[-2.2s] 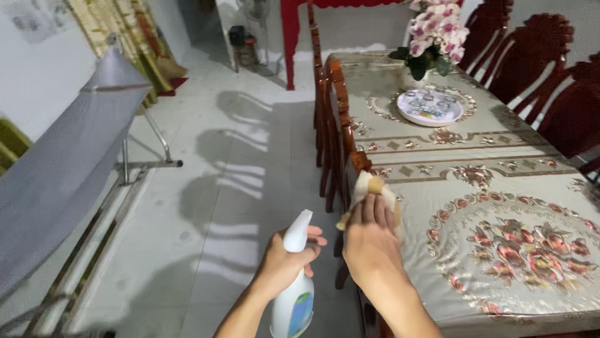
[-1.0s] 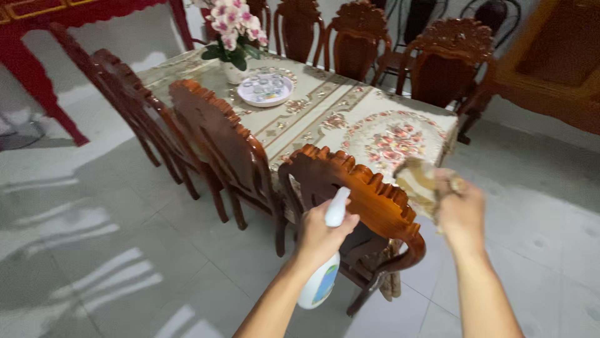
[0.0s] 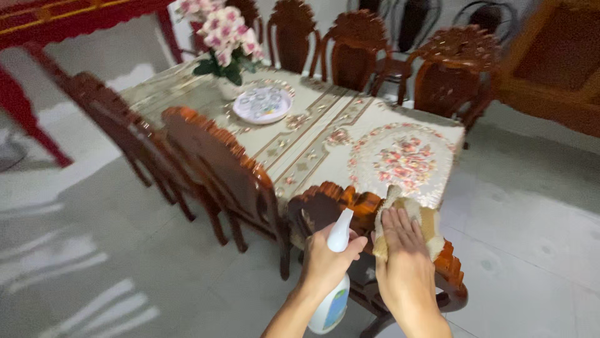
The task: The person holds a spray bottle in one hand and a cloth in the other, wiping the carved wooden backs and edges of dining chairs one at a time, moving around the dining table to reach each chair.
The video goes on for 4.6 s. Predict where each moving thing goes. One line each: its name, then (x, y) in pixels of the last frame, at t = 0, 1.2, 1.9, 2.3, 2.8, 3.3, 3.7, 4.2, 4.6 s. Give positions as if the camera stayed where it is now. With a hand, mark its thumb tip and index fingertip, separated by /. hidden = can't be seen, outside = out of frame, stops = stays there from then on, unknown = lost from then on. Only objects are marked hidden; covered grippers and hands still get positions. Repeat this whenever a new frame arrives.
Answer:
white spray bottle: (333, 280) (261, 234) (225, 222) (241, 228) (226, 220) (241, 216) (264, 212) (254, 192) (254, 196)
beige and white cloth: (412, 223) (326, 171) (318, 177) (314, 186) (312, 193) (314, 194) (322, 195) (310, 190) (310, 211)
left hand: (363, 238)/(356, 242) (294, 205)/(292, 207) (252, 189)/(253, 192) (264, 196)/(265, 197) (245, 189)/(245, 189) (258, 182)/(258, 182) (279, 181)/(279, 180) (275, 168)/(277, 168) (276, 176)/(279, 177)
right hand: (383, 239)/(389, 206) (318, 179)/(322, 154) (293, 187)/(304, 167) (286, 199)/(301, 176) (281, 212)/(294, 195) (284, 211)/(295, 195) (295, 213)/(306, 198) (285, 204)/(296, 185) (290, 224)/(296, 206)

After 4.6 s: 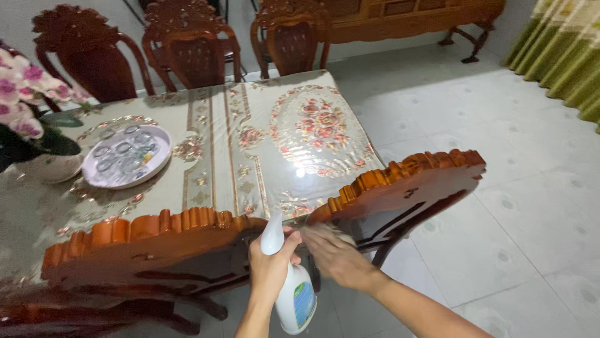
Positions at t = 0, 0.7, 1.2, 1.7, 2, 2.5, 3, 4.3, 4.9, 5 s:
white spray bottle: (291, 280) (323, 284) (342, 281) (378, 267) (366, 269) (436, 254) (447, 247) (376, 251) (368, 277) (374, 277)
beige and white cloth: (333, 236) (385, 211) (434, 190) (431, 205) (389, 212) (501, 173) (519, 145) (476, 152) (459, 160) (463, 165)
left hand: (296, 234)/(295, 231) (331, 235)/(326, 230) (350, 237)/(342, 234) (377, 226)/(371, 223) (368, 226)/(360, 224) (448, 221)/(439, 219) (459, 210)/(449, 207) (393, 209)/(386, 205) (389, 237)/(382, 230) (394, 236)/(385, 230)
right hand: (326, 266)/(313, 244) (358, 219)/(384, 203) (397, 200)/(430, 182) (432, 190)/(414, 193) (420, 185)/(404, 176) (494, 176)/(494, 166) (480, 150)/(475, 127) (455, 159)/(455, 140) (405, 167)/(412, 144) (413, 174)/(416, 149)

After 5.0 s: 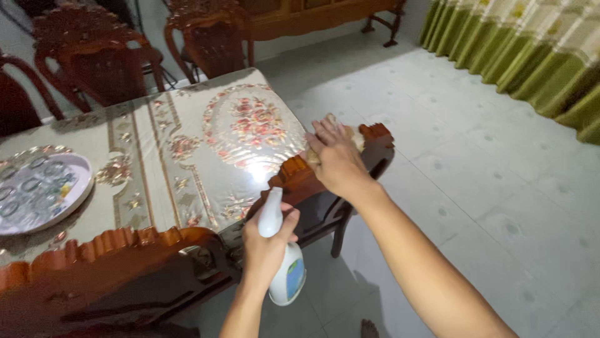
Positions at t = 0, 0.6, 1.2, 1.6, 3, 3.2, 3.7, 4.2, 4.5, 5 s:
white spray bottle: (283, 255) (382, 217) (420, 189) (394, 190) (334, 219) (339, 212) (359, 196) (411, 151) (407, 143) (398, 141)
beige and white cloth: (347, 139) (445, 163) (440, 141) (389, 151) (374, 151) (335, 163) (399, 124) (403, 107) (404, 112) (399, 108)
left hand: (295, 214)/(290, 211) (403, 190)/(389, 179) (427, 159)/(416, 159) (388, 162)/(384, 166) (331, 186)/(328, 192) (339, 181)/(335, 186) (360, 167)/(355, 173) (414, 132)/(395, 108) (409, 120)/(394, 98) (402, 120)/(393, 99)
right hand: (309, 155)/(308, 132) (473, 149)/(458, 145) (442, 131)/(435, 132) (376, 161)/(377, 151) (375, 153)/(380, 146) (338, 173)/(339, 161) (398, 131)/(403, 120) (404, 109)/(395, 100) (404, 107)/(393, 105) (396, 104)/(390, 100)

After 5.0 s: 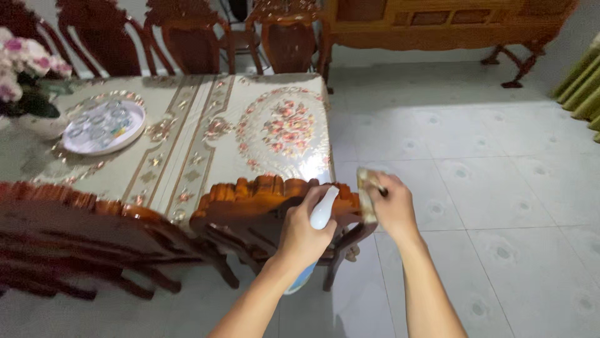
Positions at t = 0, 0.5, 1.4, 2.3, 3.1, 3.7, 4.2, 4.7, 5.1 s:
white spray bottle: (309, 242) (306, 238) (326, 237) (326, 235) (353, 277) (368, 288) (361, 276) (353, 268) (342, 267)
beige and white cloth: (367, 193) (362, 211) (381, 221) (373, 215) (381, 227) (416, 245) (383, 230) (381, 227) (378, 218)
left hand: (331, 217)/(331, 187) (326, 216)/(326, 187) (340, 218)/(340, 191) (339, 216)/(338, 191) (364, 263)/(365, 257) (383, 261)/(377, 258) (378, 252)/(371, 250) (371, 242)/(365, 243) (359, 243)/(354, 242)
right hand: (365, 188)/(362, 179) (364, 202)/(356, 191) (378, 214)/(374, 205) (374, 208)/(371, 203) (384, 219)/(380, 214) (418, 235)/(413, 233) (383, 226)/(383, 215) (382, 219)/(377, 219) (378, 210)/(372, 205)

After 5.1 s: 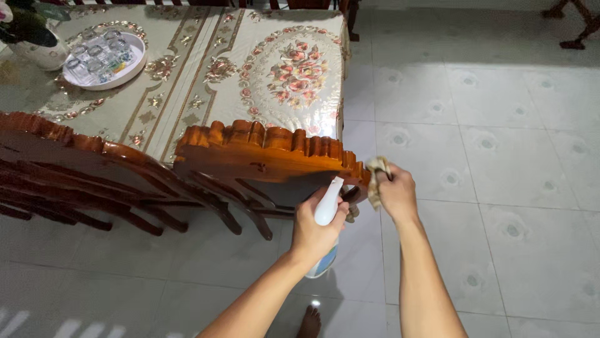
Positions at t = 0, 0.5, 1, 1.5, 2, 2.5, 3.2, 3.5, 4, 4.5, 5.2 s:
white spray bottle: (323, 229) (307, 223) (293, 218) (273, 211) (240, 206) (165, 202) (149, 208) (132, 214) (142, 217) (204, 218) (170, 202)
beige and white cloth: (377, 179) (356, 184) (362, 186) (344, 166) (321, 140) (287, 117) (235, 133) (227, 110) (240, 144) (297, 162) (240, 103)
left hand: (346, 204)/(342, 203) (327, 200)/(324, 199) (314, 192)/(310, 194) (292, 184)/(290, 185) (258, 176)/(256, 173) (176, 169)/(177, 169) (158, 173)/(160, 173) (142, 180)/(143, 180) (160, 184)/(160, 182) (240, 169)/(228, 176) (194, 151)/(196, 137)
right hand: (378, 171)/(371, 165) (359, 179)/(358, 170) (366, 178)/(359, 168) (344, 151)/(343, 149) (329, 141)/(324, 120) (289, 128)/(293, 128) (237, 148)/(241, 131) (229, 124)/(234, 111) (240, 165)/(244, 149) (300, 155)/(302, 147) (239, 115)/(249, 114)

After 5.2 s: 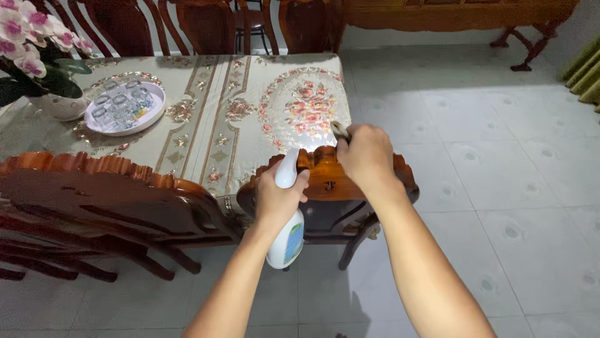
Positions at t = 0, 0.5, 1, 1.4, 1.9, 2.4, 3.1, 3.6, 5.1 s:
white spray bottle: (286, 216) (286, 215) (295, 215) (280, 215) (255, 207) (253, 201) (266, 206) (257, 203) (183, 207)
beige and white cloth: (340, 131) (343, 129) (347, 132) (351, 133) (337, 133) (315, 129) (299, 136) (298, 133) (273, 148)
left hand: (307, 172)/(300, 161) (307, 172)/(300, 157) (312, 174)/(306, 165) (308, 178)/(305, 162) (288, 179)/(293, 160) (286, 176)/(290, 159) (297, 178)/(302, 163) (271, 163)/(270, 164) (199, 167)/(202, 171)
right hand: (342, 141)/(345, 140) (348, 142)/(351, 140) (351, 142)/(354, 140) (355, 145)/(357, 142) (340, 143)/(341, 134) (321, 138)/(320, 126) (305, 149)/(312, 145) (306, 140)/(301, 133) (246, 159)/(244, 153)

